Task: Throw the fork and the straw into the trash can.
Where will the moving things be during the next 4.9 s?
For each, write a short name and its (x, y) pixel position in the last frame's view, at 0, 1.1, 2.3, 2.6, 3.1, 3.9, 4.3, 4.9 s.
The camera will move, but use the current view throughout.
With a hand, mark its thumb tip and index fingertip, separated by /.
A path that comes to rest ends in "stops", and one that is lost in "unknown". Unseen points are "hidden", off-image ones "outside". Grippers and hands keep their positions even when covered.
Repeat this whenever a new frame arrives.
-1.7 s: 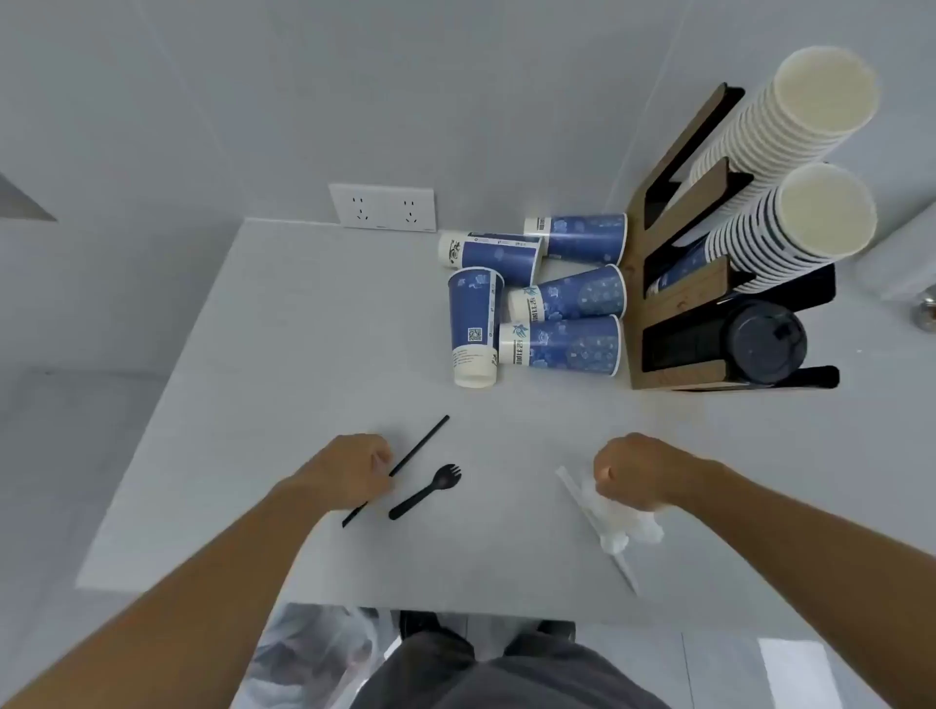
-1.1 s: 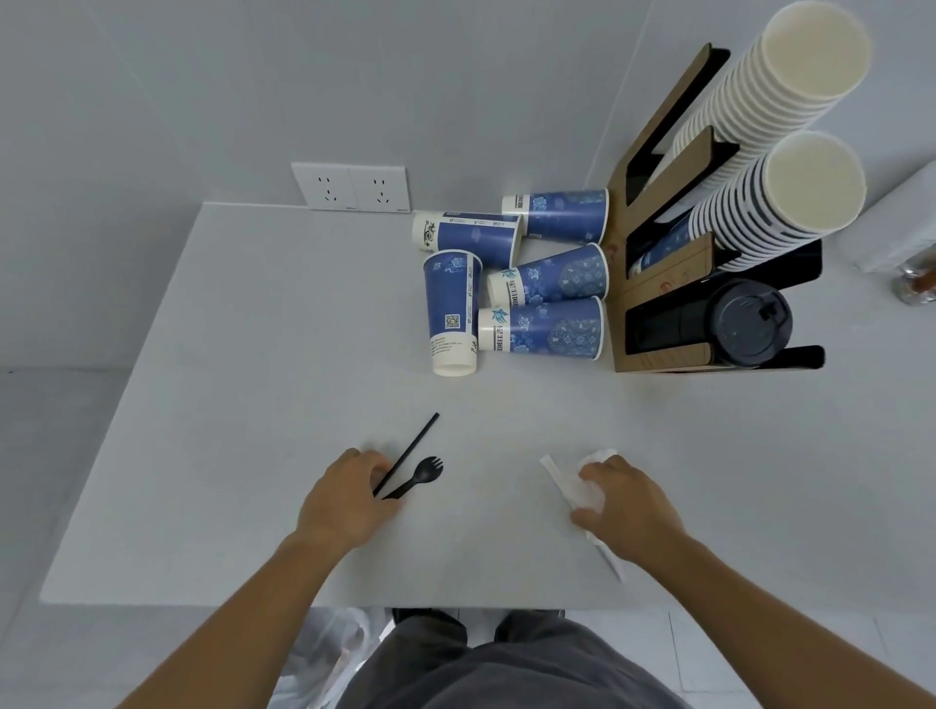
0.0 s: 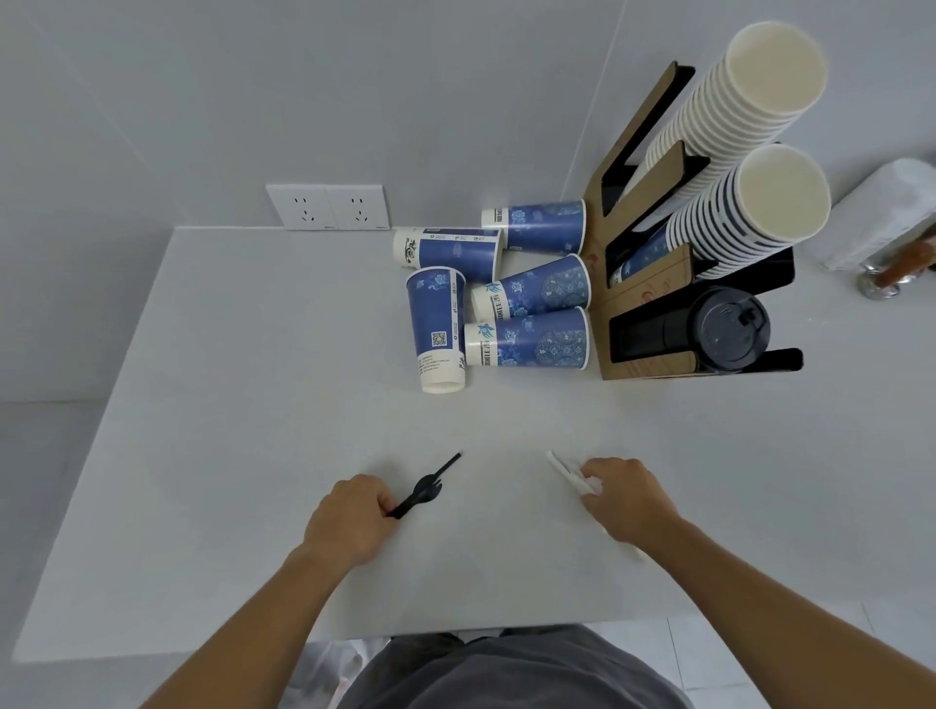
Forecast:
black plastic fork and straw: (417, 493) (409, 500) (294, 606) outside outside outside outside outside
white paper straw wrapper and tissue: (581, 479) (599, 507) (486, 506) (440, 579) outside outside outside (348, 682)
left hand: (393, 518)/(394, 522) (386, 528)/(390, 533) (289, 660)/(284, 679) outside outside outside outside outside
right hand: (589, 493)/(586, 494) (590, 510)/(599, 507) (464, 508)/(474, 491) (417, 591)/(432, 574) outside outside outside (317, 708)/(312, 702)

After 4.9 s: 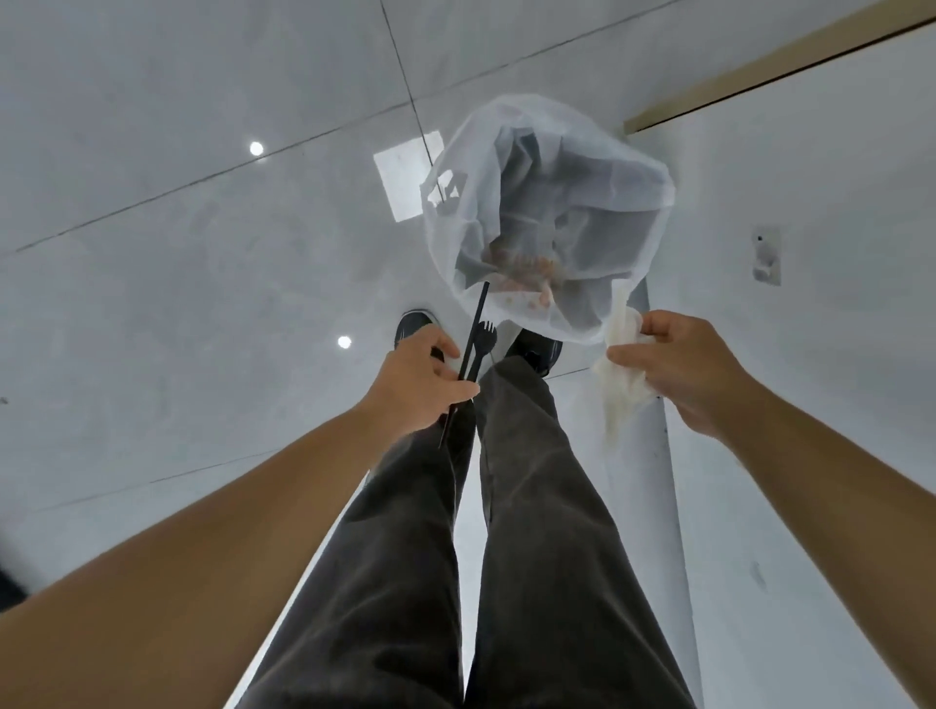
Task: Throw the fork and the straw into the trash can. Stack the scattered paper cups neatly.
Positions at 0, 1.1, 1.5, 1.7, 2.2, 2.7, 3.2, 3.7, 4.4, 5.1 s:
black plastic fork and straw: (471, 360) (514, 256) (501, 253) (516, 255) (513, 265) (513, 265) (513, 265) (513, 265) (513, 265) hidden
white paper straw wrapper and tissue: (620, 365) (558, 268) (551, 266) (543, 247) (524, 235) (524, 235) (524, 235) (524, 235) (524, 235) hidden
left hand: (479, 383)/(463, 358) (509, 270)/(516, 265) (504, 267)/(513, 266) (503, 264)/(513, 267) (513, 261)/(518, 266) (479, 287)/(485, 291) (332, 366)/(350, 366) outside/(30, 657) unknown
right hand: (602, 351)/(608, 339) (551, 256)/(552, 244) (553, 245)/(546, 248) (556, 249)/(550, 233) (556, 243)/(554, 242) (595, 261)/(590, 265) (719, 401)/(677, 394) unknown

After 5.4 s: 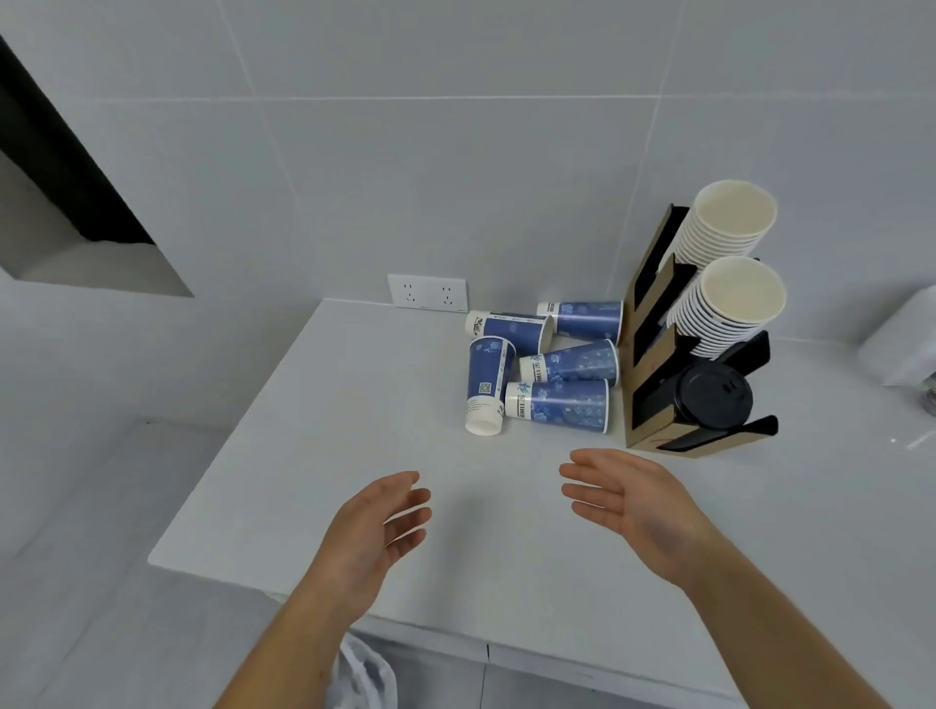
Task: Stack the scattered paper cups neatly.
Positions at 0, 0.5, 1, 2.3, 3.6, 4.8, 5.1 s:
blue and white paper cup: (488, 384) (488, 384) (488, 384) (478, 396) (537, 458) (538, 475) (538, 475)
left hand: (410, 482)/(422, 480) (406, 412)/(414, 413) (417, 384)/(425, 387) (460, 355)/(468, 361) (507, 423)/(520, 413) (493, 396)/(496, 396) (510, 383)/(513, 386)
right hand: (590, 455)/(571, 458) (552, 402)/(547, 403) (520, 369)/(521, 373) (480, 353)/(475, 350) (573, 435)/(559, 412) (588, 428)/(586, 431) (604, 421)/(604, 436)

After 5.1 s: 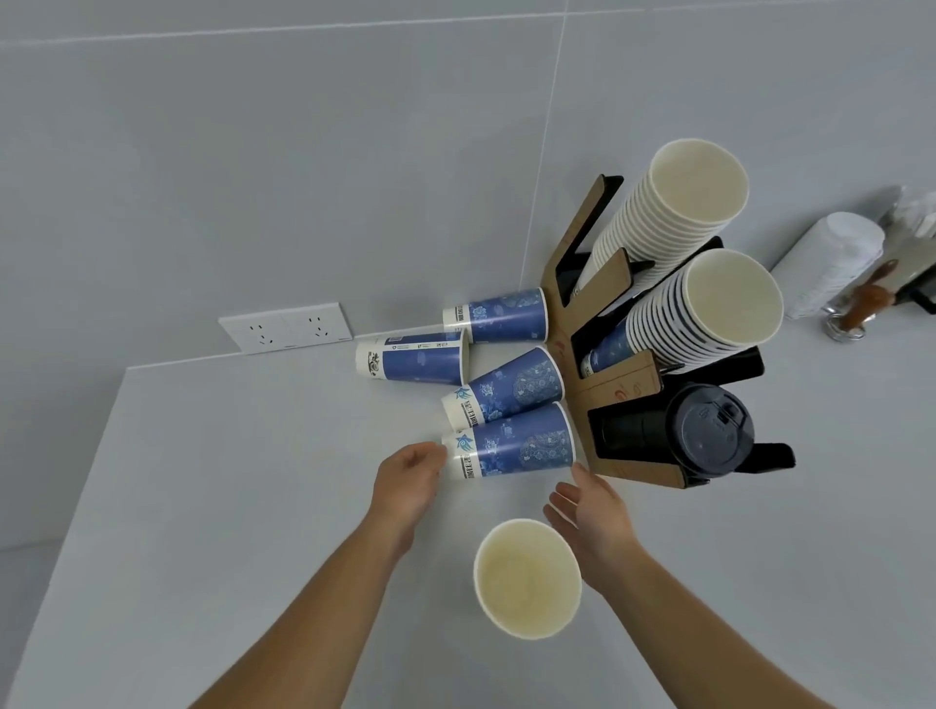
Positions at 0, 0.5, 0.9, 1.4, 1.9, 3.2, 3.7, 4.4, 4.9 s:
blue and white paper cup: (512, 443) (507, 442) (494, 447) (485, 402) (521, 442) (519, 586) (506, 563) (498, 532) (495, 546)
left hand: (444, 449)/(449, 453) (447, 448)/(445, 439) (427, 462)/(426, 451) (412, 452)/(415, 435) (492, 470)/(473, 399) (457, 566)/(480, 561) (454, 553)/(470, 533) (441, 518)/(457, 514) (452, 410)/(450, 405)
right hand: (570, 462)/(567, 469) (561, 449)/(551, 457) (550, 450)/(546, 453) (558, 369)/(538, 362) (616, 344)/(589, 323) (570, 556)/(553, 563) (546, 544)/(526, 534) (539, 513)/(514, 501) (517, 426)/(519, 423)

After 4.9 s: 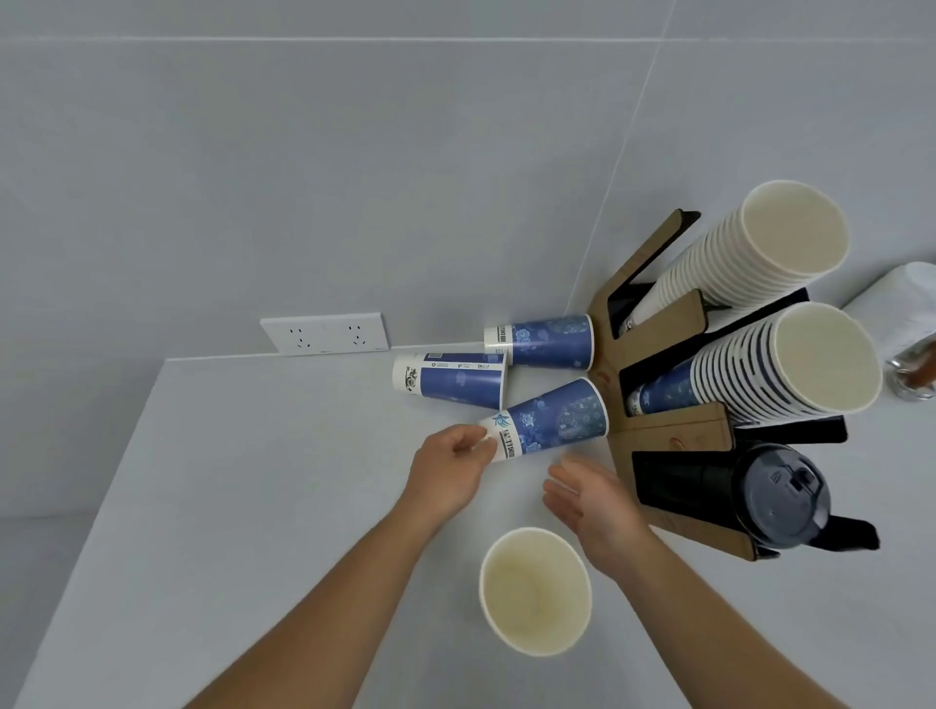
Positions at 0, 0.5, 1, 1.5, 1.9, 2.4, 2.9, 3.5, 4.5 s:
blue and white paper cup: (547, 420) (554, 425) (554, 431) (557, 376) (557, 386) (547, 481) (551, 546) (537, 558) (536, 573)
left hand: (493, 439)/(490, 432) (510, 433)/(496, 422) (524, 450)/(534, 439) (534, 413)/(527, 376) (535, 468)/(515, 384) (538, 580)/(499, 503) (548, 628)/(509, 559) (483, 582)/(512, 595) (447, 534)/(450, 510)
right hand: (557, 462)/(558, 457) (550, 433)/(542, 435) (557, 437)/(551, 435) (574, 402)/(571, 386) (586, 449)/(592, 394) (572, 579)/(594, 476) (594, 635)/(593, 530) (593, 574)/(567, 544) (587, 501)/(573, 485)

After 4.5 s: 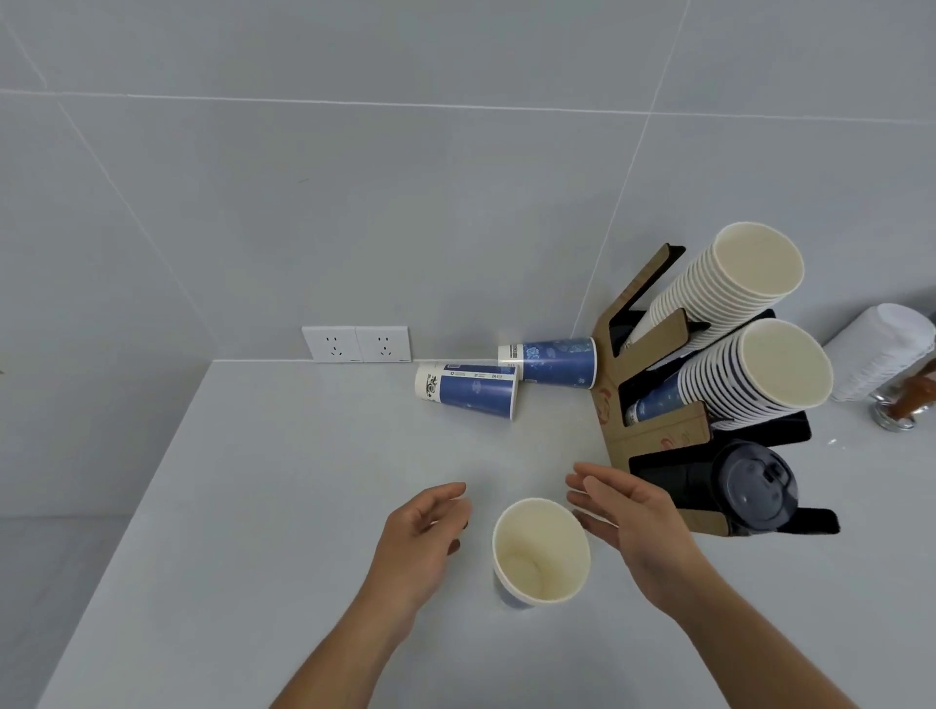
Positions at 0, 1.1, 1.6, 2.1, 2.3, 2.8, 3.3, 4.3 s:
blue and white paper cup: (469, 389) (479, 385) (478, 403) (501, 371) (515, 364) (564, 447) (561, 534) (543, 547)
left hand: (463, 503)/(467, 483) (472, 386)/(480, 363) (475, 407)/(479, 374) (495, 370)/(489, 316) (503, 366)/(494, 297) (492, 384)/(510, 371) (501, 499)/(514, 483) (494, 535)/(508, 518)
right hand: (585, 484)/(573, 468) (508, 413)/(502, 417) (517, 401)/(507, 400) (555, 335)/(540, 334) (578, 314)/(558, 314) (644, 389)/(627, 377) (619, 509)/(597, 493) (583, 535)/(566, 519)

